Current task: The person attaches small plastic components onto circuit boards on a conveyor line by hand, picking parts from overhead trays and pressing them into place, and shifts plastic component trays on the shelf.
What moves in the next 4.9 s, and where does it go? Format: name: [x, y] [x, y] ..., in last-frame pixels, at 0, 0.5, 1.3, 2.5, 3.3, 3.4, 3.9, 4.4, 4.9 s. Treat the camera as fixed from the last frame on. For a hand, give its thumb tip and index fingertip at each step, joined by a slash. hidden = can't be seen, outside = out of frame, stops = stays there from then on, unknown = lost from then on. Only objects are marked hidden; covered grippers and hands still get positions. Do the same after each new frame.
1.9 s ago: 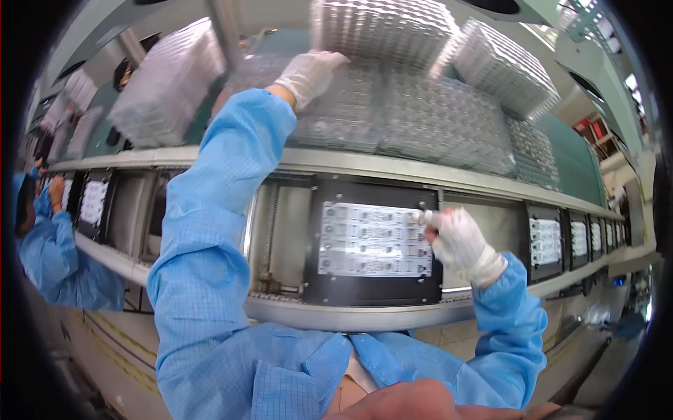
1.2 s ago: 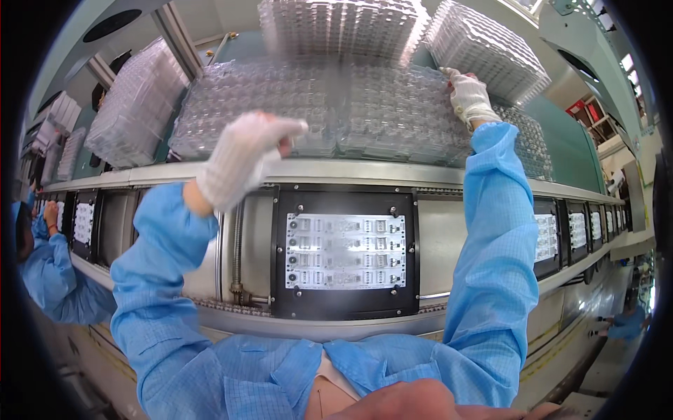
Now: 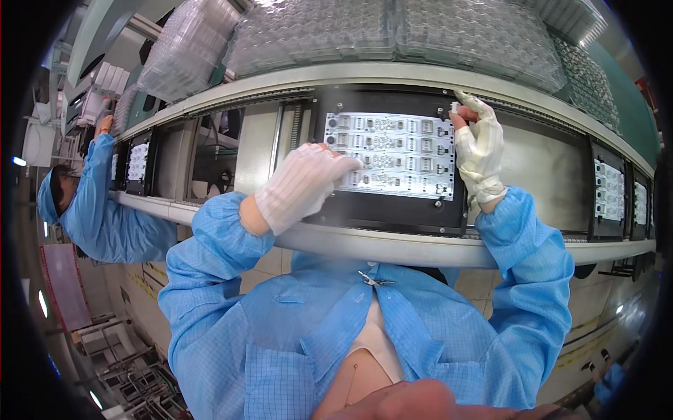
left hand: [334, 181]/[353, 168] [311, 180]/[329, 166] [314, 124]/[323, 110] [349, 117]/[366, 103] [398, 130]/[403, 119] [402, 137]/[409, 125] [394, 160]/[413, 150] [434, 161]/[435, 154] [423, 139]/[436, 134]
right hand: [453, 116]/[461, 95] [428, 115]/[436, 96] [456, 183]/[427, 144] [466, 169]/[450, 144] [457, 124]/[443, 102] [469, 135]/[451, 108] [476, 156]/[456, 129] [497, 162]/[483, 141] [502, 156]/[490, 133]

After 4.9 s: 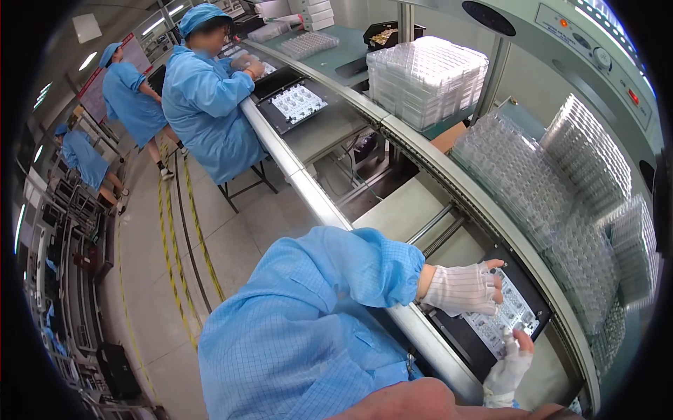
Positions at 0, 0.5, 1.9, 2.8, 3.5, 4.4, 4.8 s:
black carrier with white circuit board: [496, 313] [496, 313] [496, 313] [516, 348] [504, 354] stops
left hand: [477, 309]/[487, 313] [479, 264]/[496, 268] [478, 241]/[503, 234] [483, 291]/[504, 282] [475, 275]/[493, 270] [480, 322]/[482, 311] [480, 326]/[488, 322]
right hand: [508, 353]/[515, 333] [535, 353]/[550, 333] [543, 299]/[548, 266] [515, 310]/[518, 275] [528, 266]/[523, 234] [511, 352]/[535, 320] [496, 366]/[506, 338]

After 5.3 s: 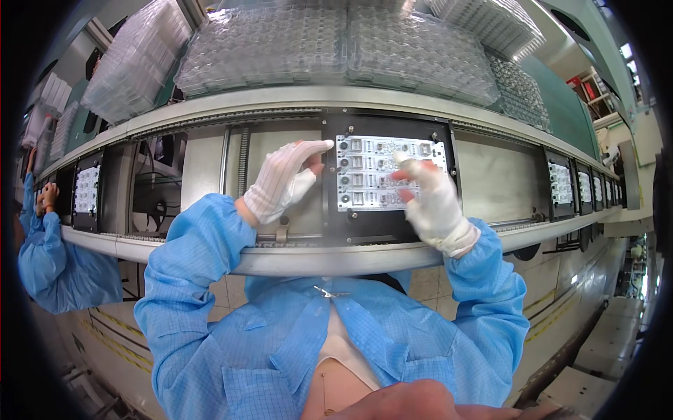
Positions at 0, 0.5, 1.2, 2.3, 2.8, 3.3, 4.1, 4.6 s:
black carrier with white circuit board: [390, 173] [390, 173] [423, 165] [496, 166] [499, 174] stops
black carrier with white circuit board: [87, 190] [87, 190] [87, 190] [87, 186] [112, 183] [183, 181] [301, 170] [288, 164]
left hand: [317, 168]/[330, 145] [325, 158]/[336, 137] [358, 176]/[373, 146] [116, 196]/[114, 195] [161, 201]/[147, 184] [261, 229]/[250, 195] [301, 168]/[313, 153] [228, 16]/[240, 7]
right hand: [414, 193]/[401, 156] [468, 166]/[476, 141] [402, 186]/[392, 169] [433, 173]/[434, 165] [358, 182]/[345, 167] [537, 347]/[512, 263] [568, 330]/[550, 323] [459, 104]/[425, 86]

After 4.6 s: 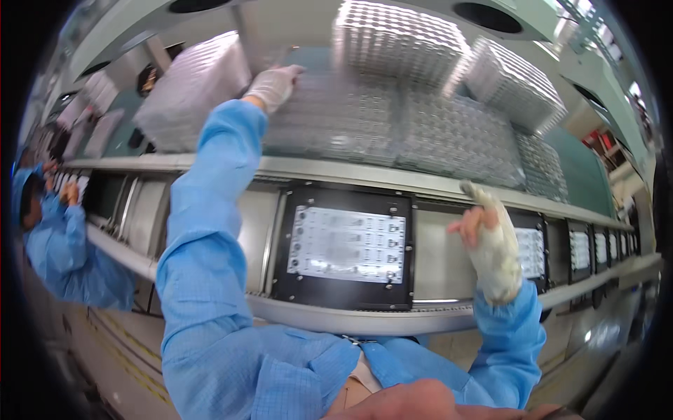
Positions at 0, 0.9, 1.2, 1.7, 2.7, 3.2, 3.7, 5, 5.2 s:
left hand: [286, 78]/[297, 70] [246, 188]/[259, 161] [303, 218]/[318, 203] [306, 220]/[324, 211] [309, 223]/[325, 215] [314, 231]/[326, 215] [311, 235]/[325, 221] [232, 86]/[245, 70] [238, 146]/[258, 121]
right hand: [492, 207]/[465, 184] [494, 117]/[489, 97] [500, 109]/[497, 91] [425, 192]/[414, 161] [394, 230]/[390, 195] [407, 238]/[380, 210] [418, 240]/[387, 211] [503, 132]/[498, 109] [497, 127]/[490, 109]

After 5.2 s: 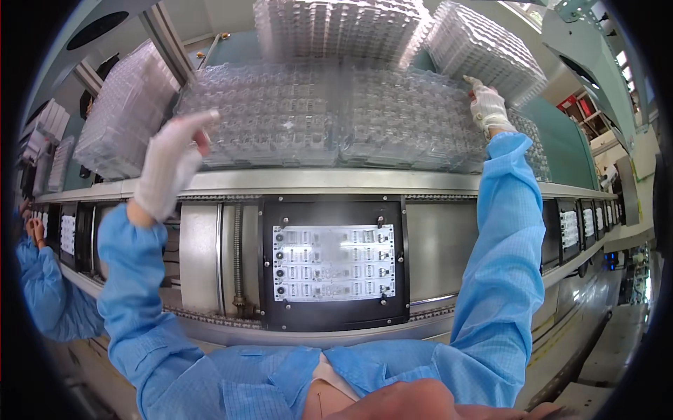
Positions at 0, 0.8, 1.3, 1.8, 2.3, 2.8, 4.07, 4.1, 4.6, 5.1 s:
clear plastic component tray: [258, 108] [258, 108] [258, 108] [258, 108] [258, 108] [258, 108] [232, 117] [234, 116] [245, 121] [245, 112]
clear plastic component tray: [412, 113] [412, 113] [412, 113] [412, 113] [412, 113] [412, 113] [409, 111] [411, 108] [354, 109] [275, 141]
left hand: [194, 151]/[212, 117] [293, 247]/[310, 231] [292, 243]/[307, 231] [298, 247]/[309, 236] [280, 228]/[290, 212] [282, 239]/[294, 226] [226, 145]/[230, 129] [231, 146]/[234, 130] [292, 154]/[285, 142] [232, 134]/[246, 126]
right hand: [476, 95]/[468, 76] [410, 196]/[400, 172] [400, 208]/[400, 184] [401, 230]/[393, 187] [396, 241]/[372, 213] [404, 242]/[374, 219] [420, 125]/[407, 109] [421, 123]/[409, 108] [420, 112]/[395, 85] [275, 144]/[261, 110]

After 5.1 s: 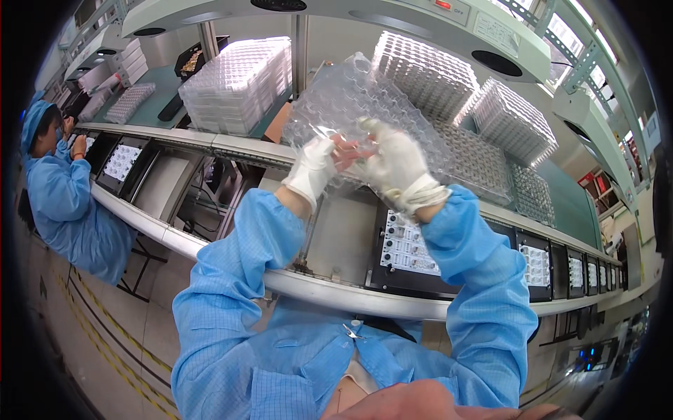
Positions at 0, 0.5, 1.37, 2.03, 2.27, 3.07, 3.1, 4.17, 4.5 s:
clear plastic component tray: [355, 121] [376, 135] [371, 142] [225, 105] [201, 89] [234, 58] [235, 58] [234, 62] [226, 63]
clear plastic component tray: [394, 142] [376, 150] [372, 146] [226, 113] [201, 95] [234, 63] [234, 63] [232, 67] [224, 68]
left hand: [338, 134]/[347, 133] [309, 102]/[313, 101] [307, 134]/[290, 131] [161, 146]/[168, 140] [163, 122]/[167, 118] [189, 73]/[191, 77] [189, 73]/[191, 76] [251, 97]/[252, 64] [234, 79]/[236, 65]
right hand: [377, 150]/[374, 123] [432, 144]/[426, 138] [406, 170]/[415, 168] [432, 199]/[420, 186] [444, 210]/[432, 202] [451, 241]/[440, 240] [450, 242]/[439, 240] [452, 254]/[443, 250] [449, 261]/[441, 257]

